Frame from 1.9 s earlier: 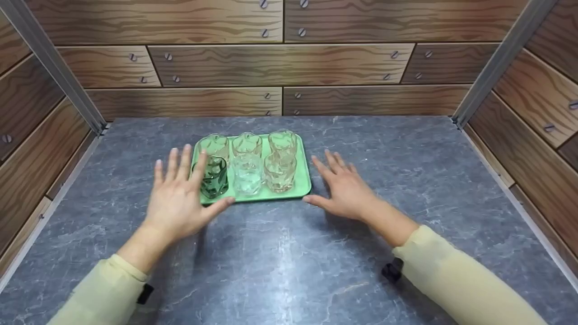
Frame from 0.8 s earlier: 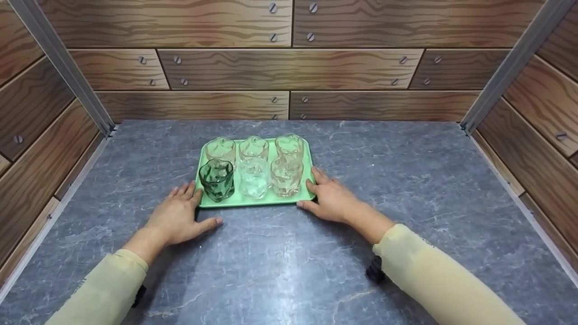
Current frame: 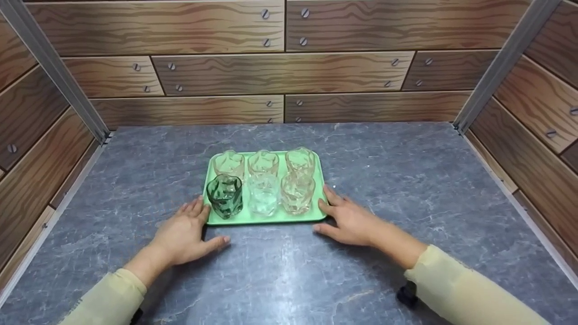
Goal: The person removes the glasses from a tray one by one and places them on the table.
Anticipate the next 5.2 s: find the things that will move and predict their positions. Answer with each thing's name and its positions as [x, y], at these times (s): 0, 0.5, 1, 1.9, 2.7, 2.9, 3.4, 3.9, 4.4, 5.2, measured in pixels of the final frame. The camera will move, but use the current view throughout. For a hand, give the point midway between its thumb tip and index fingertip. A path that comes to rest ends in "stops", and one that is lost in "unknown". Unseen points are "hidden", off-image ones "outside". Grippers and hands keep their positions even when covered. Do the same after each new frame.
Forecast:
green plastic tray: [265, 187] [279, 200] [286, 210] [290, 215] stops
pink faceted glass: [297, 193] [313, 208] [323, 218] [328, 222] [328, 222] [328, 222] [329, 221] [331, 222] [355, 207] [380, 161]
pink faceted glass: [300, 162] [315, 175] [326, 185] [330, 189] stops
clear faceted glass: [264, 195] [277, 210] [286, 221] [291, 225] stops
pink faceted glass: [263, 163] [277, 176] [284, 184] [288, 189] stops
dark green faceted glass: [225, 196] [237, 210] [245, 221] [248, 226] stops
pink faceted glass: [228, 163] [241, 176] [248, 185] [251, 189] stops
left hand: [229, 222] [240, 238] [247, 252] [245, 238] [246, 236] unknown
right hand: [324, 215] [340, 231] [351, 243] [356, 249] [349, 216] [340, 217] [331, 217] [334, 218] [359, 205] [385, 156]

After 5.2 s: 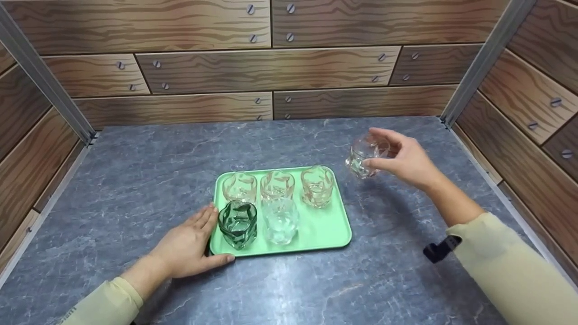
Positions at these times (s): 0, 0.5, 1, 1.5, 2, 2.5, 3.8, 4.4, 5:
pink faceted glass: [368, 156] [359, 155] [352, 158] stops
right hand: [372, 151] [365, 150] [358, 153] [359, 154] [360, 153] [358, 145] [326, 180] [323, 184] [322, 183]

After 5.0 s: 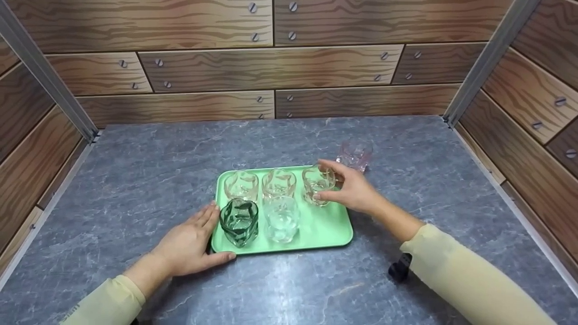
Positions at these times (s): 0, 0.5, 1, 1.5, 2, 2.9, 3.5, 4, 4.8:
pink faceted glass: [319, 185] [319, 185] [317, 187] [330, 167] [368, 143] [401, 149] [394, 156] stops
right hand: [324, 182] [323, 182] [322, 182] [337, 164] [377, 138] [407, 144] [401, 151] stops

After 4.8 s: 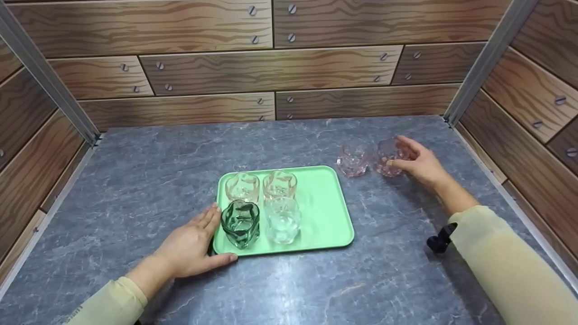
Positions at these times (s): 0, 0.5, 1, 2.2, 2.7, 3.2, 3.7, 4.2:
clear faceted glass: [284, 221] [284, 221] [284, 221] [284, 221] [285, 220] [287, 221] [292, 224] [299, 223]
right hand: [398, 154] [400, 142] [361, 150] [299, 211] [288, 216] [289, 221] [293, 224] [300, 222]

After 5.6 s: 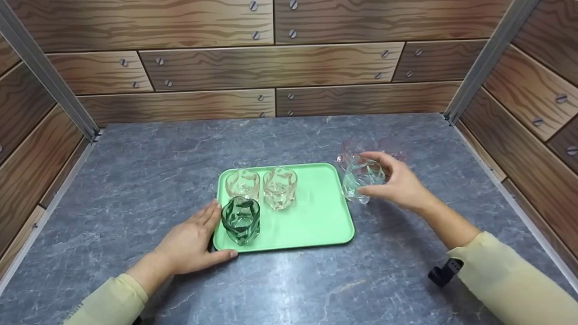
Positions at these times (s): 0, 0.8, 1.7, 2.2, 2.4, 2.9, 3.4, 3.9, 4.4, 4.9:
right hand: [365, 177] [369, 180] [367, 183] [367, 182] [367, 183] [375, 173] [357, 159] [304, 168] [287, 180] [284, 184]

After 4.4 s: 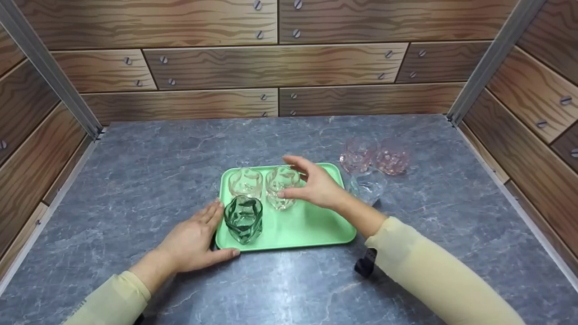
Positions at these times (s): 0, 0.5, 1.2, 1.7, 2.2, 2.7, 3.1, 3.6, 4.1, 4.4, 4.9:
pink faceted glass: [283, 187] [283, 187] [288, 187] [309, 168] [356, 152] [401, 151] [417, 160] [418, 175] [413, 184] [411, 185] [409, 185]
right hand: [290, 179] [286, 183] [291, 183] [312, 166] [360, 149] [402, 146] [418, 155] [420, 169] [415, 177] stops

